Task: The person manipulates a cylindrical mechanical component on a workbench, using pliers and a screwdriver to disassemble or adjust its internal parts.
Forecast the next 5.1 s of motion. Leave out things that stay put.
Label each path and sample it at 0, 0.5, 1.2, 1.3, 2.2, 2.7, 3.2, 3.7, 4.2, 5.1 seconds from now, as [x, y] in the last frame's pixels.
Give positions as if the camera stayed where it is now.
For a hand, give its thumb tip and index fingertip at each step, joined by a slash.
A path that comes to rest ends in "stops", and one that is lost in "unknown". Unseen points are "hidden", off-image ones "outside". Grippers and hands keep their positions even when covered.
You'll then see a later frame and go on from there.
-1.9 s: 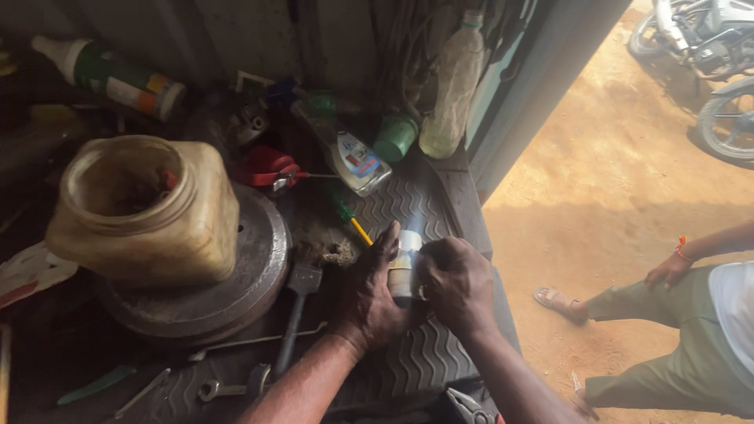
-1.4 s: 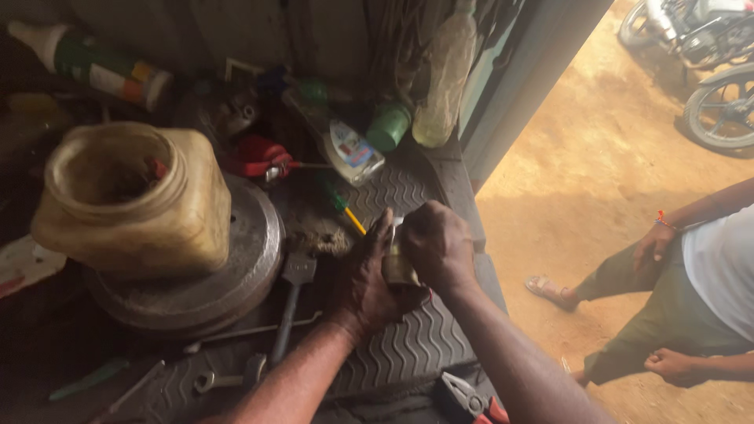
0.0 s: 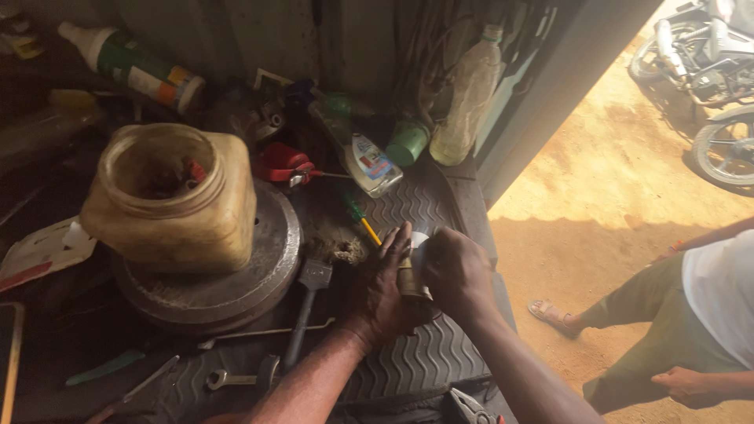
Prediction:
folded piece of brown sandpaper: hidden hidden hidden hidden hidden hidden hidden [483, 231] [493, 309] hidden
left hand: [440, 308]/[401, 223] [441, 308]/[401, 225] [443, 308]/[403, 222] [441, 298]/[403, 218] [443, 308]/[408, 222] [422, 271]/[400, 219] [444, 310]/[400, 224] [448, 313]/[404, 223] [442, 313]/[398, 227] [432, 289]/[396, 226]
right hand: [424, 247]/[433, 245] [431, 246]/[438, 249] [434, 245]/[441, 246] [437, 253]/[441, 254] [414, 244]/[423, 240] [418, 253]/[434, 259] [429, 240]/[436, 242] [484, 223]/[479, 230] [515, 319]/[496, 299] [433, 264]/[430, 259]

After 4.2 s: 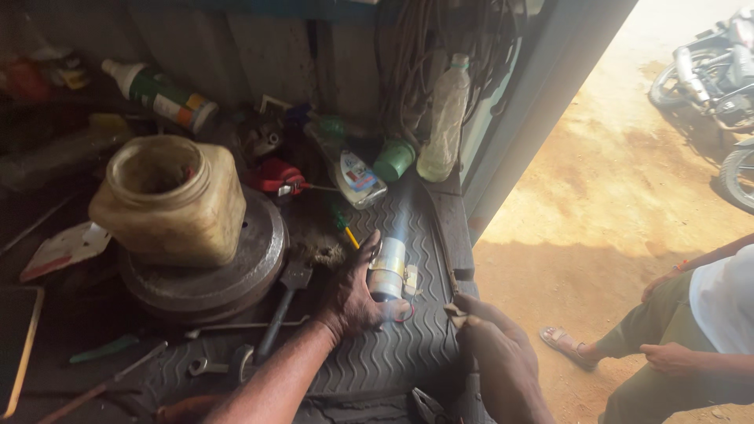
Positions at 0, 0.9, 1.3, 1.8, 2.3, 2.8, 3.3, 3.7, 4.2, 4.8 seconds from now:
silver metal cylinder with clamp bracket (ignition coil): [388, 270] [379, 262] [378, 257] [371, 257] [378, 257] [374, 261] [377, 258] [379, 265] stops
left hand: [403, 311]/[371, 231] [397, 289]/[368, 229] [394, 292]/[366, 226] [397, 282]/[358, 219] [391, 284]/[360, 218] [397, 290]/[361, 224] [382, 260]/[369, 221] [396, 291]/[367, 223] [396, 304]/[362, 226] [393, 301]/[364, 226]
right hand: [473, 322]/[460, 303] [397, 264]/[398, 261] [393, 254]/[391, 249] [389, 267]/[385, 258] [383, 263]/[382, 260] [384, 261]/[385, 261] [377, 262]/[376, 262] [390, 272]/[367, 257] [389, 273]/[372, 266] [388, 262]/[371, 256]

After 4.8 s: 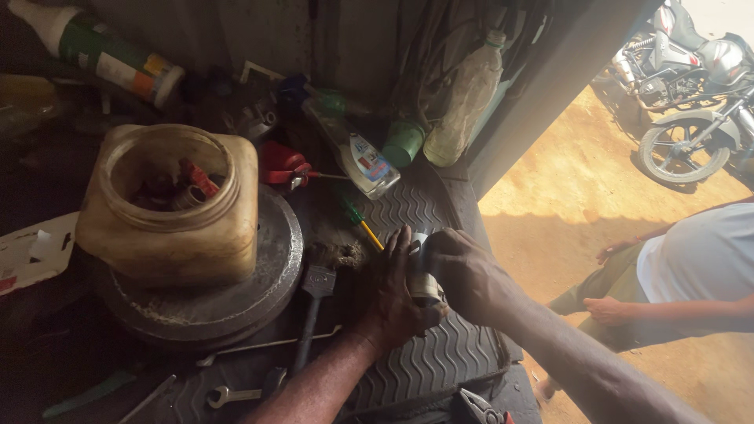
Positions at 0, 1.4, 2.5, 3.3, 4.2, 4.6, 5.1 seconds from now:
left hand: [441, 305]/[399, 226] [444, 312]/[401, 229] [440, 296]/[397, 220] [437, 290]/[399, 222] [444, 314]/[403, 230] [463, 335]/[391, 248] [432, 317]/[404, 251]
right hand: [437, 266]/[419, 261] [441, 276]/[423, 266] [442, 268]/[426, 252] [431, 270]/[421, 260] [487, 311]/[490, 310] [514, 305]/[499, 305] [509, 310]/[496, 299]

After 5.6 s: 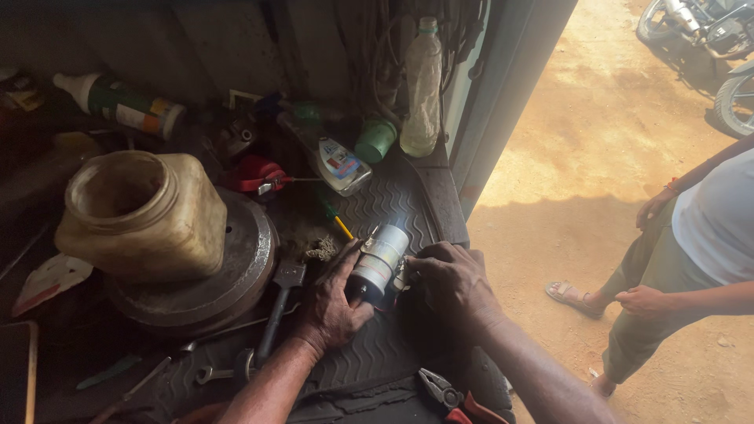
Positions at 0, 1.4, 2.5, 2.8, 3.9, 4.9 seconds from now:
silver metal cylinder with clamp bracket (ignition coil): [377, 263] [376, 262] [377, 261] [378, 256] [364, 255] [362, 255]
folded piece of brown sandpaper: [412, 266] [405, 281] hidden hidden hidden hidden
left hand: [365, 301]/[355, 241] [367, 295]/[354, 240] [367, 296]/[355, 242] [361, 287]/[354, 244] [329, 279]/[335, 246] [330, 276]/[333, 246]
right hand: [429, 274]/[412, 262] [427, 290]/[404, 281] [422, 276]/[414, 276] [426, 273]/[418, 270] [389, 278]/[372, 279] [395, 277]/[378, 279]

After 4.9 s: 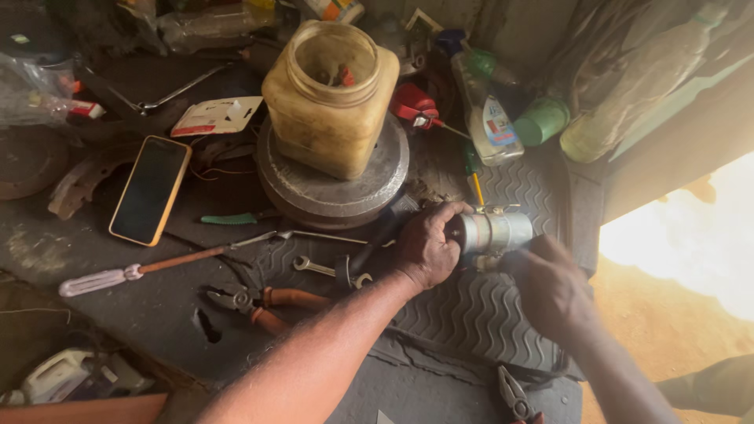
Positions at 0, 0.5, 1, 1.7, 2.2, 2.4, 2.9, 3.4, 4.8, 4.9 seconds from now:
silver metal cylinder with clamp bracket (ignition coil): [491, 232] [491, 231] [484, 227] [494, 231] [497, 229] [493, 223] [482, 228] [476, 224] [468, 203] [477, 213]
folded piece of brown sandpaper: hidden [522, 230] hidden hidden hidden hidden hidden hidden [432, 310] [427, 314]
left hand: [450, 238]/[465, 211] [452, 237]/[467, 210] [455, 236]/[474, 214] [453, 239]/[471, 214] [451, 240]/[470, 215] [452, 236]/[471, 210] [451, 240]/[464, 211] [450, 236]/[464, 214] [439, 202]/[450, 169] [443, 191]/[461, 167]
right hand: [516, 269]/[496, 263] [541, 238]/[533, 230] [506, 236]/[497, 221] [511, 235]/[503, 233] [504, 240]/[507, 243] [506, 236]/[509, 236] [514, 222]/[495, 215] [505, 227]/[487, 216] [435, 319]/[432, 302] [428, 316]/[424, 304]

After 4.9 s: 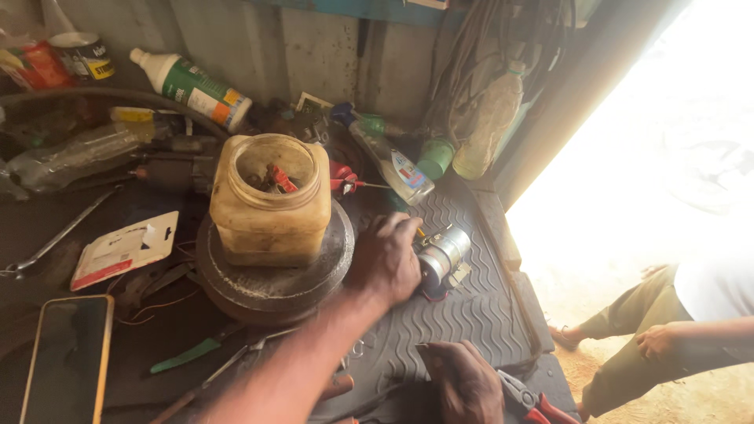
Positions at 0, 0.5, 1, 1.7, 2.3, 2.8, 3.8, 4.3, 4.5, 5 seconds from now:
folded piece of brown sandpaper: [431, 357] [411, 368] stops
left hand: [408, 246]/[415, 222] [420, 249]/[424, 244] [438, 327]/[439, 304] [437, 284]/[429, 253] [440, 283]/[431, 255] stops
right hand: [434, 360]/[427, 350] [434, 366]/[438, 342] [491, 325]/[486, 308] [444, 275]/[457, 242] [433, 277]/[470, 236] [475, 238]/[472, 233] [472, 307]/[471, 270] [474, 305]/[474, 290] [496, 286]/[488, 279] [456, 293]/[459, 286]

